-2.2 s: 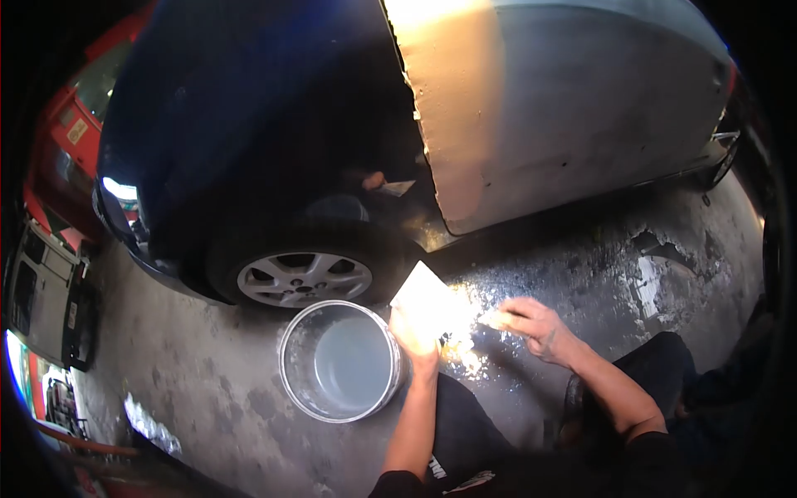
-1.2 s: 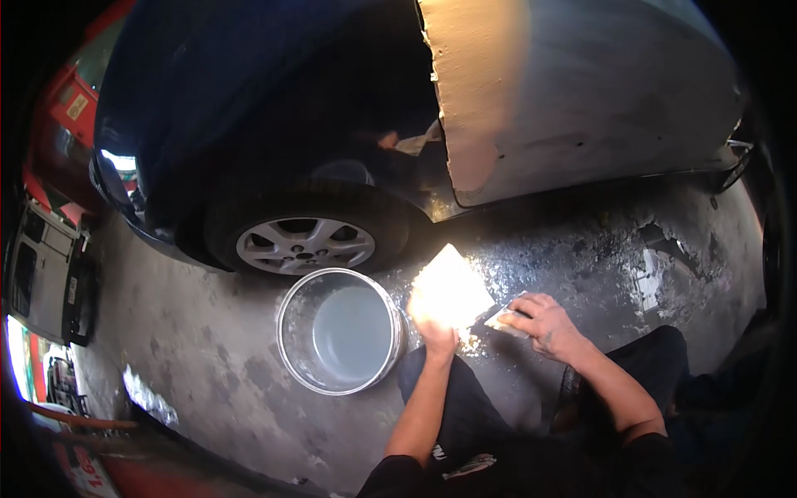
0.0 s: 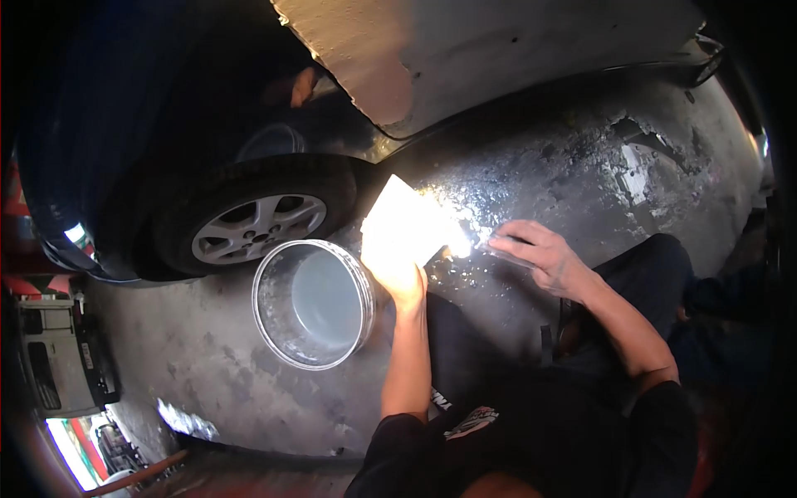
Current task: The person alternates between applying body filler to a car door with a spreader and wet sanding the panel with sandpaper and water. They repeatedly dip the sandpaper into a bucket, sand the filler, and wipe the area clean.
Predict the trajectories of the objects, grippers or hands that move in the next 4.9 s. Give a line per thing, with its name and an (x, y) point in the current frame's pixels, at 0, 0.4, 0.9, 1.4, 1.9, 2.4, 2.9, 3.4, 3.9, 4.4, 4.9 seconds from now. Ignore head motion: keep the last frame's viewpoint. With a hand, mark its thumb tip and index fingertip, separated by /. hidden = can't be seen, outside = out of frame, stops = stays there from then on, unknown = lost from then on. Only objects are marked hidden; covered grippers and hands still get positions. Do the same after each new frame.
metal filler spreader: (408, 222) (473, 235) (475, 227) (472, 211) (478, 174) hidden hidden hidden hidden hidden hidden
metal filler spreader: (508, 250) (521, 234) (509, 244) (519, 230) (545, 141) hidden hidden hidden hidden hidden hidden
left hand: (383, 226)/(390, 214) (442, 220)/(449, 204) (442, 215)/(458, 208) (449, 202)/(455, 189) (418, 152)/(450, 163) unknown
right hand: (518, 269)/(493, 247) (536, 249)/(508, 225) (521, 257)/(495, 236) (531, 241)/(503, 227) (579, 163)/(536, 129) unknown

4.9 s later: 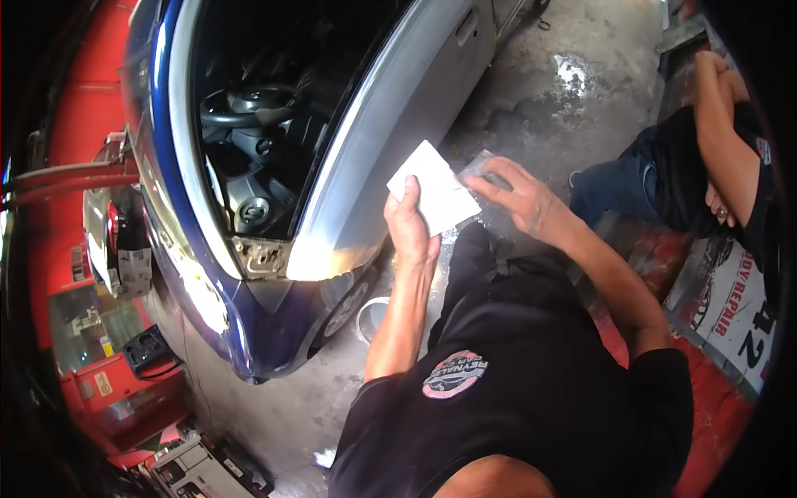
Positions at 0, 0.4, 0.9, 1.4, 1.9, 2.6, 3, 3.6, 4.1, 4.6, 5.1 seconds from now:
metal filler spreader: (433, 188) (404, 94) (371, 37) (368, 4) stops
metal filler spreader: (488, 177) (435, 104) (498, 50) outside outside outside outside outside outside outside outside
left hand: (405, 174)/(415, 162) (382, 91)/(404, 108) (334, 31)/(353, 30) outside stops
right hand: (505, 204)/(475, 187) (455, 120)/(419, 105) (519, 38)/(492, 41) (494, 12)/outside (478, 5)/outside (482, 2)/outside (480, 10)/outside (476, 4)/outside (487, 6)/outside (480, 9)/outside outside

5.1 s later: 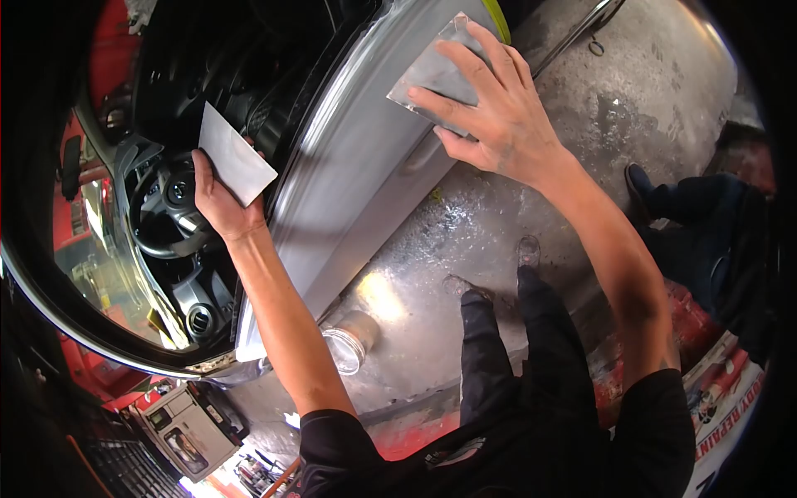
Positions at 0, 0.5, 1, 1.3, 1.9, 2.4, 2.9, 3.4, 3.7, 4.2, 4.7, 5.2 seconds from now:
metal filler spreader: (234, 154) (235, 154) (235, 155) (236, 156) (232, 153) (437, 341) (367, 468) (318, 458) (327, 445) (309, 425) (381, 352) (414, 344)
metal filler spreader: (442, 75) (477, 103) (442, 72) (455, 83) (503, 147) (472, 415) (452, 428) (359, 468) (323, 481) (319, 418) (378, 354) (372, 314)
left hand: (193, 158)/(217, 130) (194, 157)/(216, 130) (193, 156)/(216, 131) (193, 158)/(216, 130) (186, 159)/(207, 132) (410, 332)/(437, 313) (337, 465)/(346, 448) (299, 458)/(315, 455) (312, 446)/(314, 431) (293, 421)/(307, 420) (368, 346)/(380, 341) (401, 338)/(412, 334)
right hand: (451, 125)/(423, 97) (481, 145)/(456, 119) (451, 122)/(420, 90) (459, 128)/(435, 101) (504, 210)/(497, 154) (495, 426)/(452, 432) (467, 429)/(432, 427) (376, 471)/(351, 471) (338, 483)/(315, 485) (333, 424)/(311, 417) (384, 362)/(374, 348) (379, 319)/(370, 304)

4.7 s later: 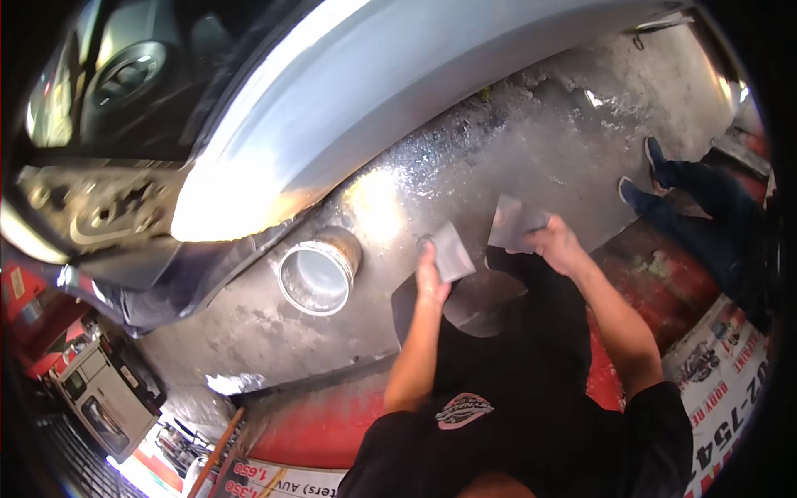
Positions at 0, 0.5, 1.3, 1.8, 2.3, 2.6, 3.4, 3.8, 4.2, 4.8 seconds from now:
metal filler spreader: (448, 253) (467, 254) (438, 186) (438, 185) (438, 186) (440, 185) (442, 184) (440, 184) (442, 185) (442, 174)
metal filler spreader: (517, 224) (481, 168) (496, 84) (495, 76) (497, 72) (498, 85) (495, 83) (500, 77) (492, 83) (468, 187)
left hand: (427, 241)/(443, 236) (449, 244)/(463, 241) (432, 169)/(440, 174) (431, 169)/(440, 173) (431, 169)/(440, 174) (431, 169)/(440, 174) (434, 168)/(442, 173) (432, 168)/(441, 172) (434, 169)/(442, 173) (430, 172)/(435, 162)
right hand: (526, 240)/(507, 214) (496, 176)/(477, 153) (502, 93)/(491, 84) (502, 84)/(489, 76) (503, 79)/(492, 72) (507, 92)/(493, 85) (504, 90)/(491, 84) (508, 84)/(498, 78) (500, 89)/(486, 84) (472, 197)/(457, 194)

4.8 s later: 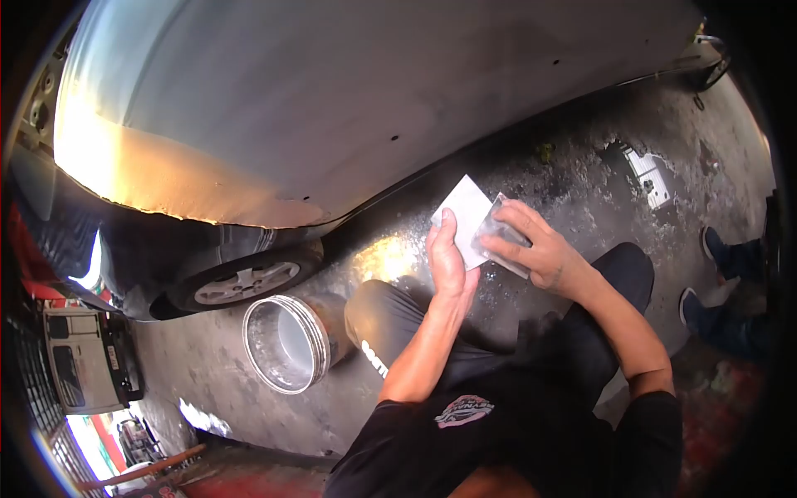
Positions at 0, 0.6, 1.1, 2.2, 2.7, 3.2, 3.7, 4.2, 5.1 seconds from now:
metal filler spreader: (467, 218) (440, 218) (473, 262) stops
metal filler spreader: (506, 235) (490, 247) (492, 152) (465, 131) (461, 118) (460, 109) (462, 122) (448, 109) (428, 118)
left hand: (445, 210)/(459, 197) (409, 206)/(425, 230) (473, 229)/(478, 244) (479, 230)/(481, 243) (482, 233)/(483, 248) (482, 230)/(482, 246) (479, 232)/(482, 246) (482, 230)/(482, 241) (484, 233)/(487, 220)
right hand: (513, 259)/(483, 245) (506, 256)/(473, 240) (522, 166)/(492, 134) (456, 171)/(448, 131) (444, 151)/(437, 120) (446, 156)/(438, 113) (444, 159)/(440, 127) (434, 153)/(420, 122) (418, 157)/(398, 129)

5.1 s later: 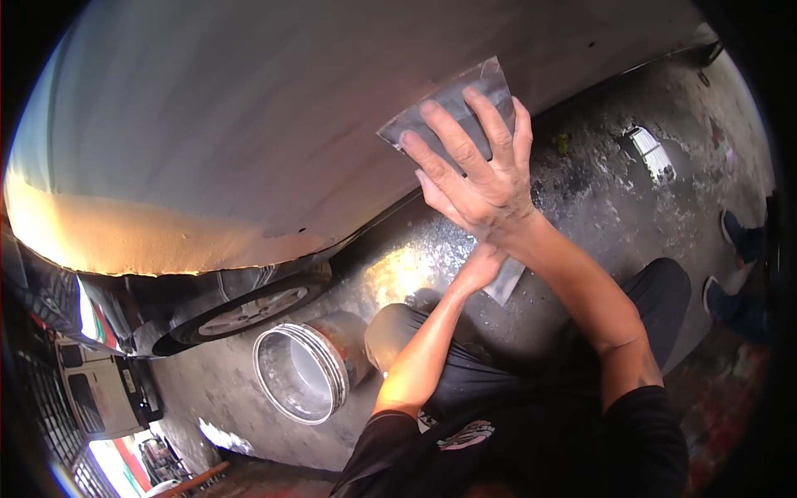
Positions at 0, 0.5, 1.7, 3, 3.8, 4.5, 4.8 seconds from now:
metal filler spreader: (504, 278) (505, 277) (506, 274) (507, 276) (467, 267) (480, 262) (484, 259)
metal filler spreader: (448, 120) (484, 134) (458, 100) (476, 135) (500, 282) (527, 280) (563, 269)
left hand: (512, 246)/(512, 229) (512, 242)/(515, 234) (510, 243)/(510, 258) (511, 246)/(509, 262) (449, 257)/(462, 243) (446, 266)/(470, 272) (467, 248)/(474, 245)
right hand: (438, 171)/(411, 139) (471, 191)/(456, 146) (446, 156)/(421, 118) (456, 175)/(446, 150) (518, 298)/(487, 295) (539, 296)/(516, 288) (571, 290)/(561, 273)

